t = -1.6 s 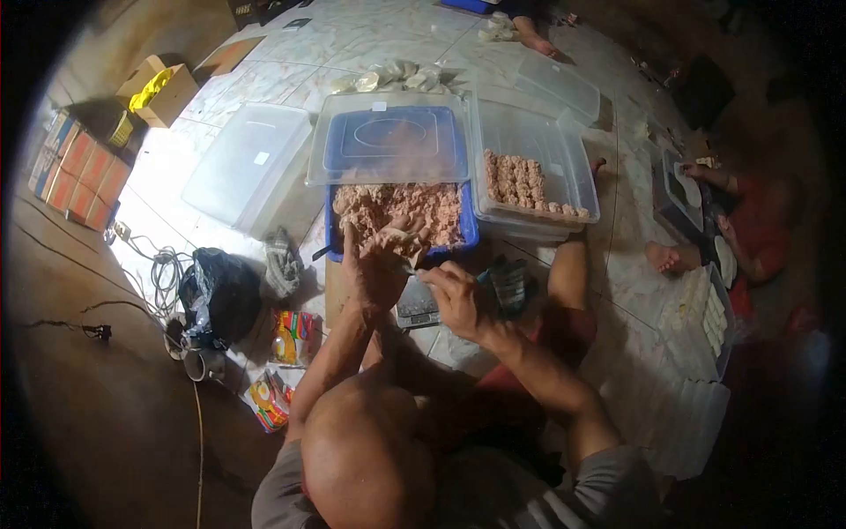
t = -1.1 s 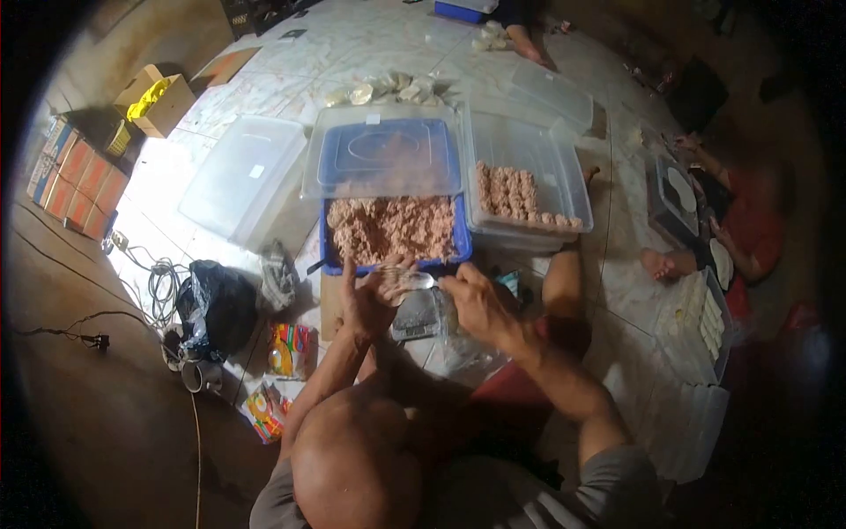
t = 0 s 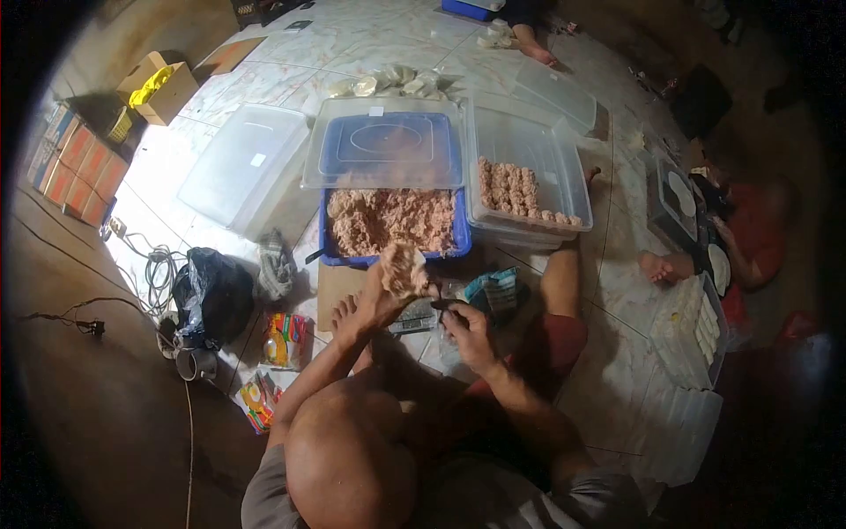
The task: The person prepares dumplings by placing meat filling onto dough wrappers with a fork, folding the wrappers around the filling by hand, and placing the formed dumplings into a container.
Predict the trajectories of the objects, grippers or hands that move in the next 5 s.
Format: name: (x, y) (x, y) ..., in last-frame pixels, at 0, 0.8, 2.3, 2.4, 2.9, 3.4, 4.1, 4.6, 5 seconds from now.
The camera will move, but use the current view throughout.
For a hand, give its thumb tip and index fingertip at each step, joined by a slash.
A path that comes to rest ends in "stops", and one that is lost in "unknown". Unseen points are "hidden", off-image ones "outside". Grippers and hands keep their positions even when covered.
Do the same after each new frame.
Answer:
metal fork: (440, 302) (438, 306) (429, 294) (429, 290) (430, 286) (430, 289) (426, 287) (431, 288) (440, 283)
dumpling wrapper with meat filling: (403, 270) (385, 276) (397, 274) (399, 268) (392, 282) (401, 285) (407, 276) (402, 274) (412, 282)
left hand: (434, 284)/(420, 263) (420, 291)/(404, 269) (412, 276)/(403, 263) (410, 277)/(401, 265) (413, 301)/(404, 278) (414, 297)/(406, 269) (424, 287)/(411, 264) (422, 293)/(413, 268) (428, 295)/(420, 272)
right hand: (446, 314)/(440, 317) (446, 323)/(442, 328) (446, 305)/(443, 298) (444, 300)/(442, 294) (449, 305)/(449, 300) (456, 298)/(452, 295) (454, 293)/(454, 290) (457, 298)/(455, 296) (461, 292)/(462, 291)

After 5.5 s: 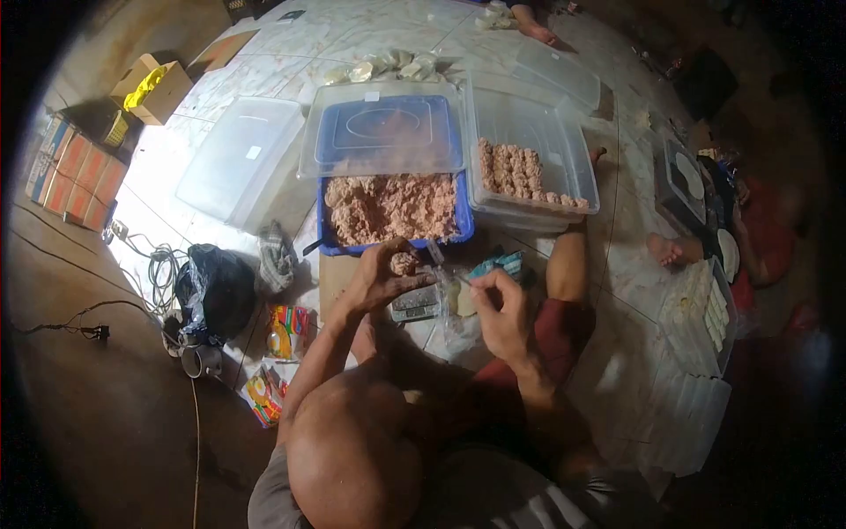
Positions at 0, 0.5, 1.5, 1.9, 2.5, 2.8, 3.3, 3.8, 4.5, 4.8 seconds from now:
metal fork: (449, 267) (436, 283) (450, 252) (464, 232) (448, 254) hidden hidden hidden (420, 216) (403, 205)
dumpling wrapper with meat filling: (403, 263) (406, 264) (364, 278) (377, 279) (381, 269) (405, 259) (582, 185) (578, 195) stops
left hand: (428, 280)/(417, 260) (431, 272)/(411, 255) (388, 286)/(373, 278) (403, 292)/(387, 272) (411, 288)/(395, 269) (414, 272)/(398, 243) (425, 302)/(414, 274) (443, 304)/(439, 291) (459, 309)/(461, 300) (461, 307)/(461, 298)
right hand: (463, 292)/(463, 291) (455, 291)/(457, 291) (466, 272)/(468, 267) (479, 247)/(478, 244) (479, 275)/(478, 272) (418, 259)/(416, 230) (576, 191)/(573, 172) (581, 183)/(578, 182) (440, 207)/(440, 209) (430, 201)/(425, 199)

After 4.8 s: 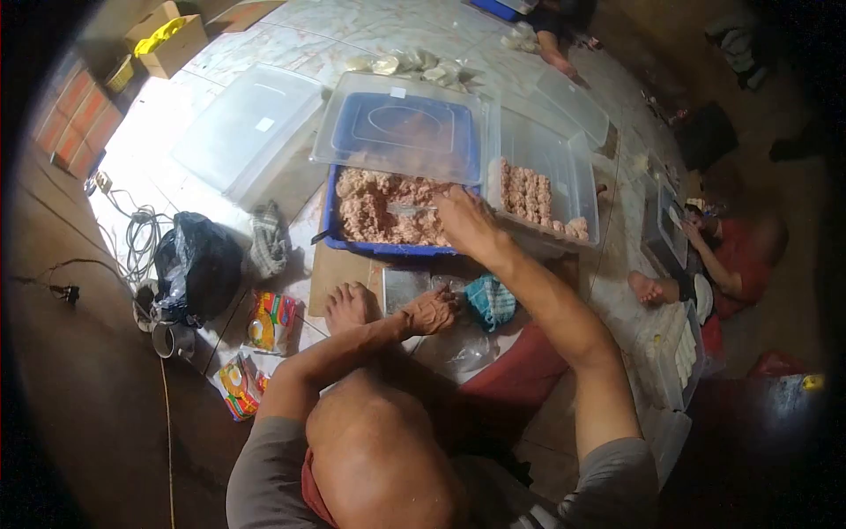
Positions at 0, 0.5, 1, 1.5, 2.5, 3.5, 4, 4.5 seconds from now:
metal fork: (420, 209) (424, 187) (455, 181) (475, 234) (438, 288) (449, 264) (439, 294) (494, 230)
dumpling wrapper with meat filling: hidden (465, 319) (425, 297) (412, 232) (411, 283) (416, 274) (405, 259) (408, 292)
left hand: (452, 318)/(452, 309) (457, 311)/(456, 300) (433, 301)/(429, 300) (374, 213)/(404, 212) (378, 237)/(431, 262) (380, 224)/(434, 256) (368, 231)/(418, 238) (388, 252)/(415, 282)
right hand: (449, 211)/(443, 208) (407, 208)/(404, 210) (428, 215)/(424, 211) (482, 250)/(479, 235) (478, 290)/(457, 282) (490, 264)/(473, 258) (457, 312)/(444, 305) (513, 241)/(505, 232)

